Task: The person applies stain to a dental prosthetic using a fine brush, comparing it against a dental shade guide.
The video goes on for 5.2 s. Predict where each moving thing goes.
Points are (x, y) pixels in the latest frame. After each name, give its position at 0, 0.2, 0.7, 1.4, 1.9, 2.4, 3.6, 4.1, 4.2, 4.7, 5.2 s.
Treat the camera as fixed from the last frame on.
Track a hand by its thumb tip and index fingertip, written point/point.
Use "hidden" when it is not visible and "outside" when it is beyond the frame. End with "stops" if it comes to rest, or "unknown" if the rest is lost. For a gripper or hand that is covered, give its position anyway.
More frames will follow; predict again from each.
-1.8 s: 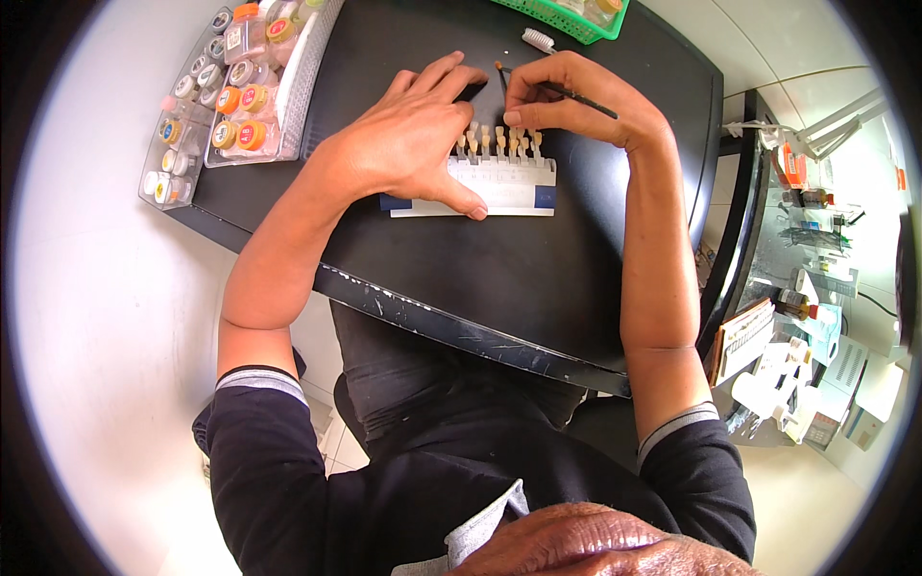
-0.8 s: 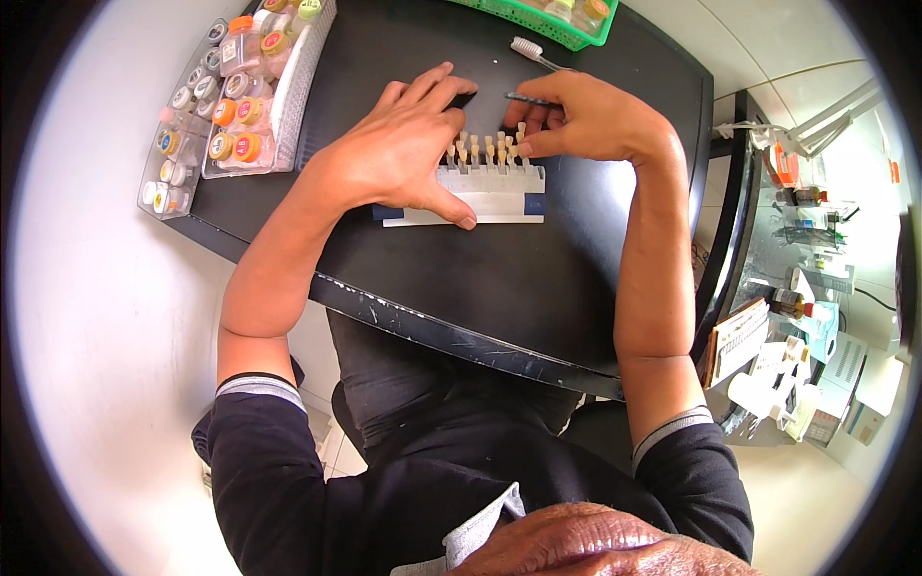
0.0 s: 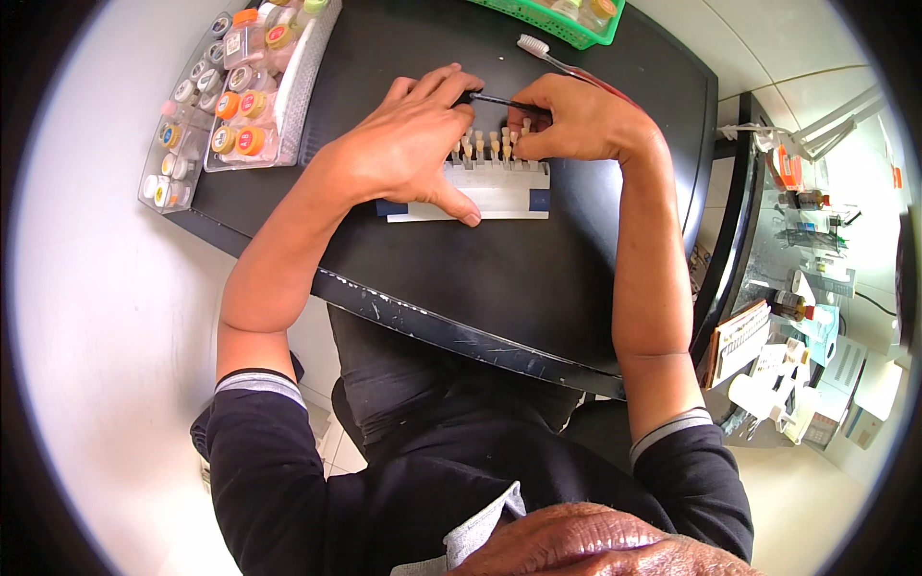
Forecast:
fine black-handled brush: (519, 105) (520, 97) (572, 44) (588, 46) (541, 64) (555, 38) (545, 66) (558, 61) (547, 62) (551, 62) (558, 57)
pair of tooth shade tabs: (516, 150) (517, 149) (522, 76) (482, 43) (444, 37) (463, 43) (451, 58) (454, 54) (454, 55) (453, 55) (452, 44)
left hand: (464, 209)/(444, 130) (464, 212)/(444, 128) (501, 143)/(470, 78) (477, 66)/(479, 50) (441, 54)/(438, 44) (459, 58)/(451, 53) (457, 73)/(447, 65) (457, 72)/(451, 62) (456, 73)/(449, 58) (457, 75)/(447, 50) (456, 61)/(446, 51)
right hand: (524, 153)/(527, 133) (525, 141)/(533, 129) (537, 62)/(542, 63) (644, 22)/(564, 19) (528, 40)/(504, 34) (529, 28)/(522, 46) (504, 54)/(496, 51) (519, 48)/(508, 47) (509, 50)/(500, 49) (510, 49)/(504, 46) (521, 43)/(511, 45)

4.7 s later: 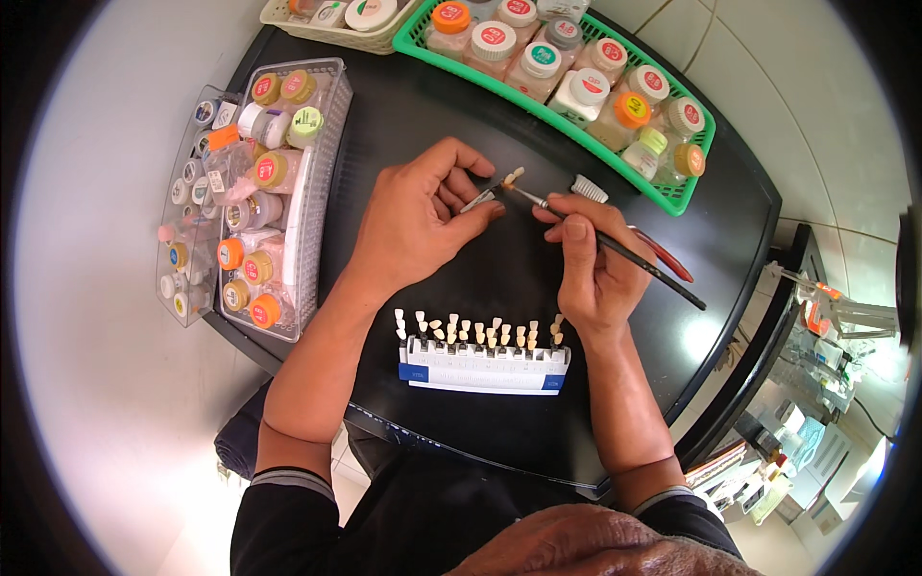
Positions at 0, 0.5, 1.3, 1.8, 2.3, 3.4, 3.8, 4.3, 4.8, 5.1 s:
fine black-handled brush: (605, 240) (615, 230) (617, 206) (625, 158) (628, 160) (622, 166) (627, 167) (605, 222) stops
pair of tooth shade tabs: (491, 192) (491, 175) (496, 163) (501, 135) (498, 133) (486, 124) (494, 127) (489, 146) (489, 154) (490, 154)
left hand: (494, 211)/(484, 175) (494, 193)/(483, 177) (488, 180)/(484, 163) (502, 154)/(500, 134) (501, 145)/(493, 133) (485, 121)/(489, 132) (481, 136)/(483, 140) (479, 152)/(478, 157) (480, 158)/(479, 166) (480, 158)/(479, 165)
right hand: (561, 211)/(554, 200) (576, 203)/(563, 193) (587, 186)/(565, 184) (602, 146)/(575, 138) (614, 146)/(584, 137) (611, 151)/(577, 147) (625, 159)/(591, 146) (572, 197)/(554, 176) (571, 190)/(562, 170) (562, 195)/(551, 180)

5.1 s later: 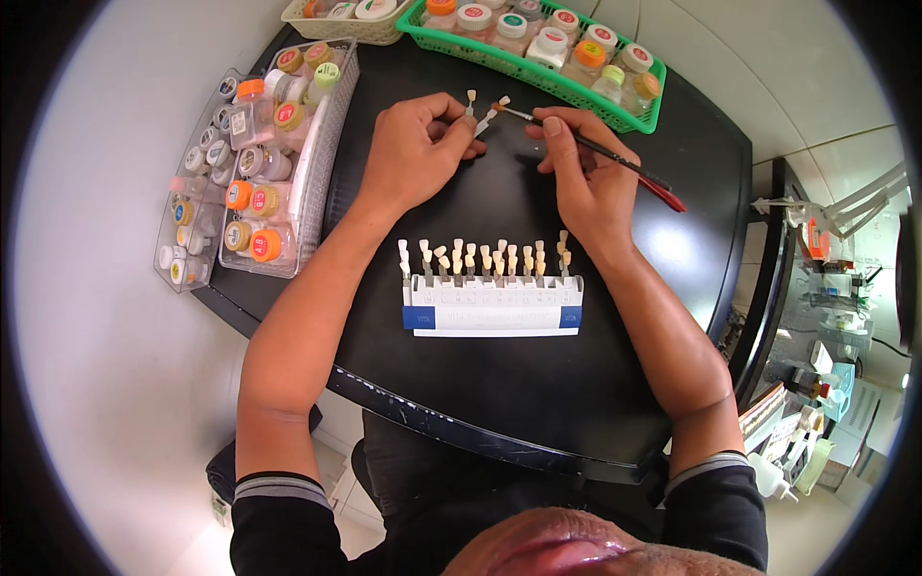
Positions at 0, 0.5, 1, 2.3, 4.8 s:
fine black-handled brush: (588, 143) (585, 157) (576, 154) (623, 120) (593, 124)
right hand: (545, 127)/(534, 120) (545, 141)/(542, 125) (542, 138)/(536, 128) (585, 110)/(573, 104) (549, 117)/(539, 120)

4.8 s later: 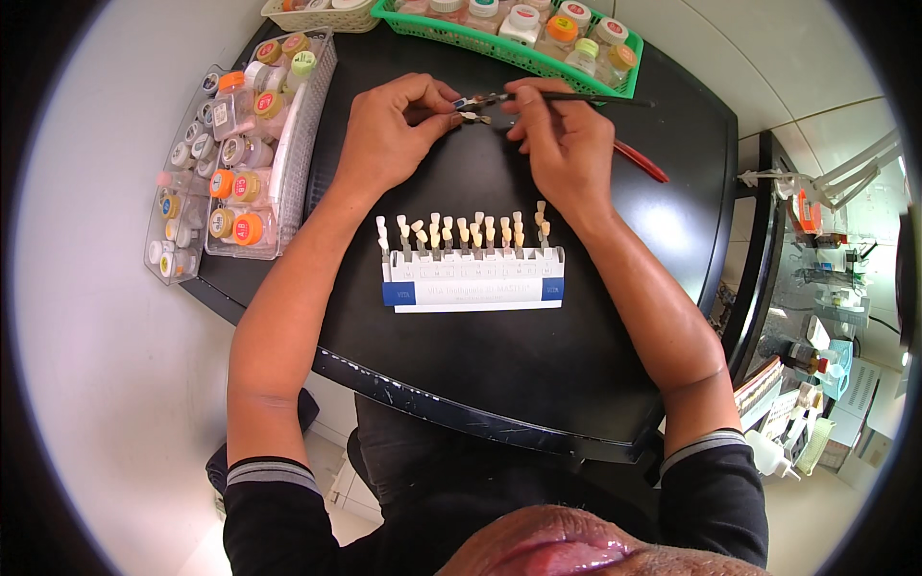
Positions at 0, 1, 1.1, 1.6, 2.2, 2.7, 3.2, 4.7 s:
fine black-handled brush: (569, 96) (567, 96) (573, 95) (550, 104) (571, 107) (580, 106) (574, 98) (585, 93)
right hand: (523, 91)/(515, 95) (524, 92)/(518, 97) (525, 91)/(518, 96) (511, 100)/(505, 110) (526, 100)/(518, 106) (534, 98)/(528, 103) (523, 100)/(520, 105) (543, 90)/(537, 97)

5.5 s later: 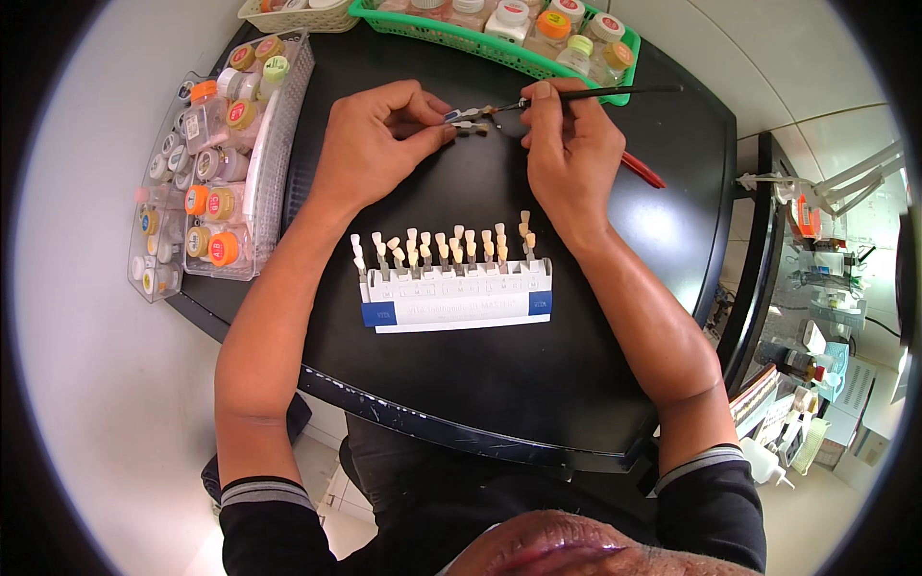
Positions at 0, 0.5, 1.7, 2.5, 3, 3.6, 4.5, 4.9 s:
right hand: (534, 90)/(530, 98) (523, 94)/(519, 99) (534, 90)/(523, 105) (529, 91)/(522, 108) (525, 95)/(515, 105) (528, 98)/(525, 104) (510, 97)/(503, 109) (534, 85)/(524, 94)

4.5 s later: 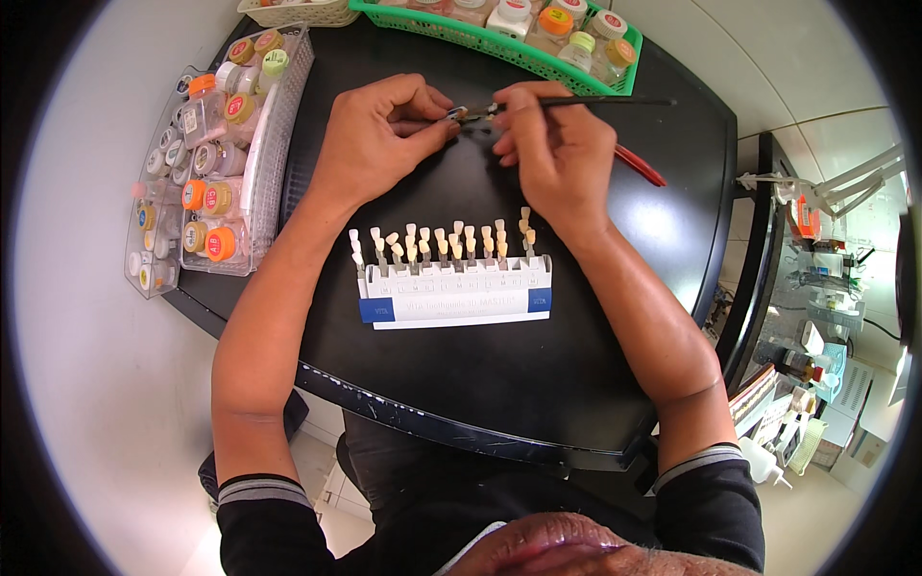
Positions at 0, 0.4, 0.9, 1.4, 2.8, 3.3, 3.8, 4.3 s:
fine black-handled brush: (569, 101) (587, 88) (559, 93) (580, 97) (591, 109) (546, 128) (543, 134) (613, 116)
pair of tooth shade tabs: (460, 117) (458, 114) (458, 117) (456, 97) (445, 76) (455, 83) (459, 105) (456, 97)
left hand: (449, 129)/(438, 123) (445, 125)/(435, 116) (447, 127)/(440, 120) (433, 112)/(436, 92) (418, 87)/(438, 70) (425, 76)/(449, 71) (462, 113)/(471, 96) (457, 108)/(459, 91)
right hand: (511, 93)/(503, 105) (536, 80)/(525, 89) (505, 95)/(502, 97) (530, 87)/(513, 89) (552, 85)/(533, 66) (483, 112)/(500, 80) (485, 105)/(492, 92) (580, 73)/(570, 43)

